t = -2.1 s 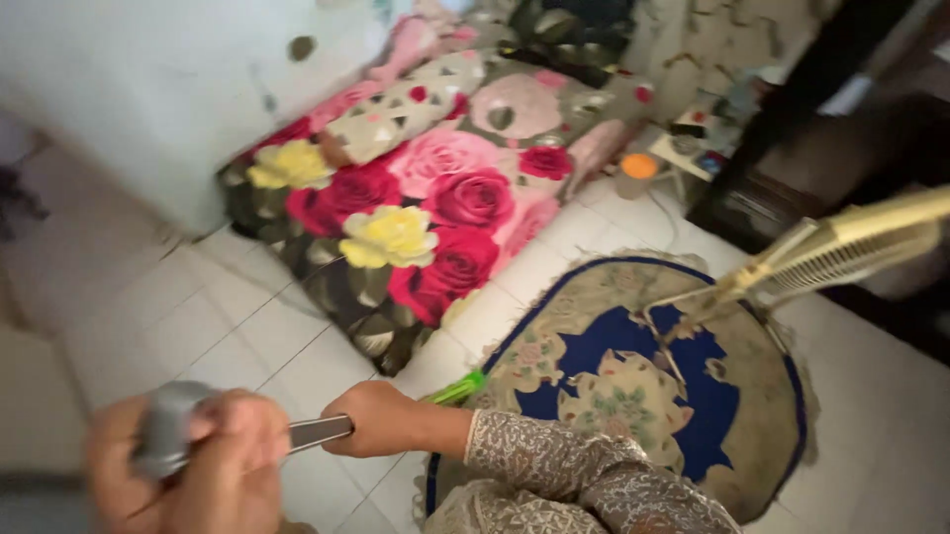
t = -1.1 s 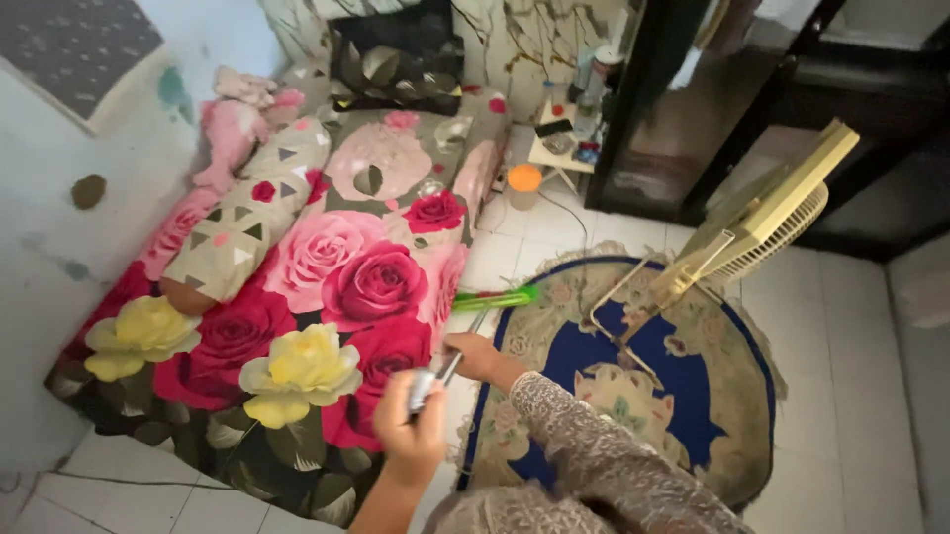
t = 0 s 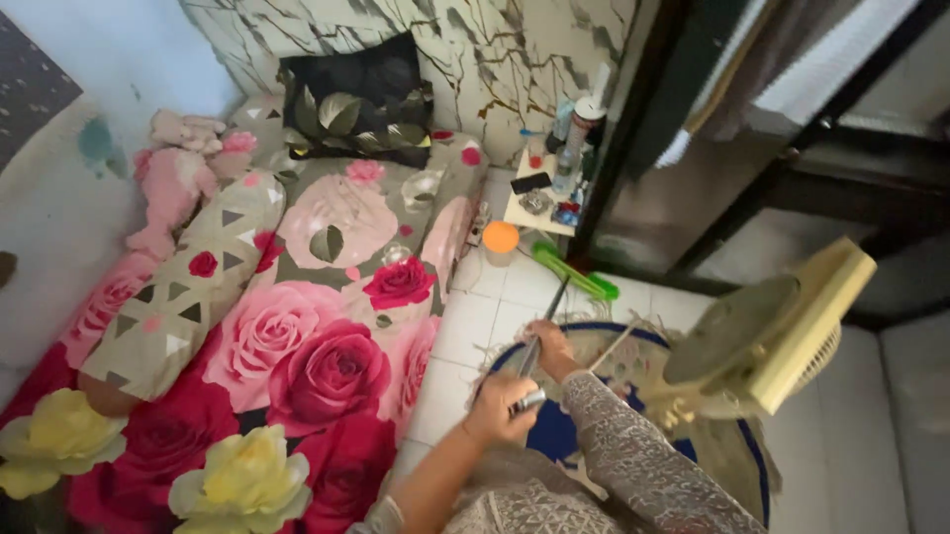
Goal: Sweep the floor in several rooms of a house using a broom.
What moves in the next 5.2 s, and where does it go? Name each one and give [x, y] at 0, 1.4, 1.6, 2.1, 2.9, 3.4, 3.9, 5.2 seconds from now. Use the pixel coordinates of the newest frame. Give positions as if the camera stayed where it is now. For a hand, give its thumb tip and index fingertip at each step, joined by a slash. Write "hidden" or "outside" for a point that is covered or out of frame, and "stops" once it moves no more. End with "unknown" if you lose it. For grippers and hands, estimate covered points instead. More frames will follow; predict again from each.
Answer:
green broom with gray handle: [533, 349] [458, 320] [454, 334] [411, 370] [467, 308] [444, 293] [426, 347] outside
left hand: [530, 409]/[528, 399] [435, 346]/[435, 344] [432, 361]/[430, 360] [339, 414]/[332, 408] [432, 339]/[430, 338] [422, 320]/[417, 314] [387, 377]/[388, 369] outside
right hand: [521, 337]/[522, 329] [454, 318]/[447, 309] [453, 339]/[450, 334] [414, 376]/[414, 369] [472, 308]/[467, 302] [445, 298]/[442, 287] [438, 352]/[426, 351] outside

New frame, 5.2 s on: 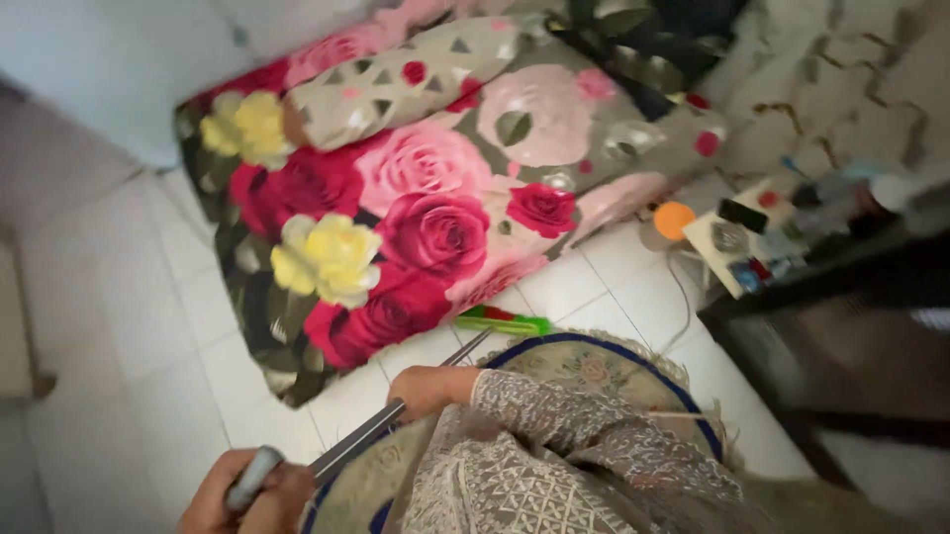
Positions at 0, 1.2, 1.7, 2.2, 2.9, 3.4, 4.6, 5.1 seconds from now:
green broom with gray handle: [386, 417] [397, 498] outside outside outside outside outside outside
left hand: [290, 482]/[279, 478] outside outside unknown
right hand: [408, 423]/[405, 418] [424, 465]/[427, 459] outside outside outside outside outside outside

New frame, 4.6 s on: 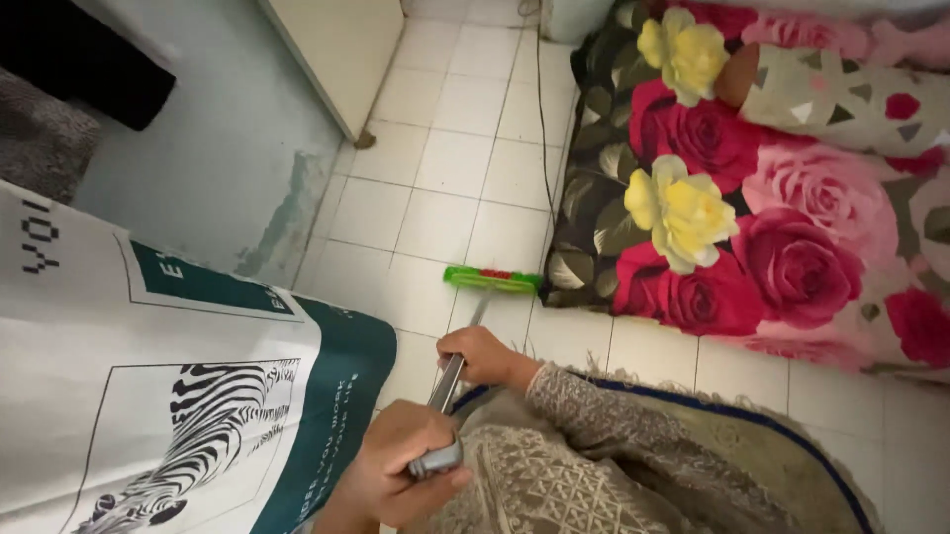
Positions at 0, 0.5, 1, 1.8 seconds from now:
green broom with gray handle: [450, 375] [445, 333] [473, 223] [384, 248]
left hand: [467, 478]/[441, 462] [461, 398]/[439, 378] [494, 218]/[479, 204] [323, 220]/[323, 211]
right hand: [440, 367]/[453, 363] [440, 335]/[451, 330] [462, 253]/[468, 245] [388, 283]/[368, 270]

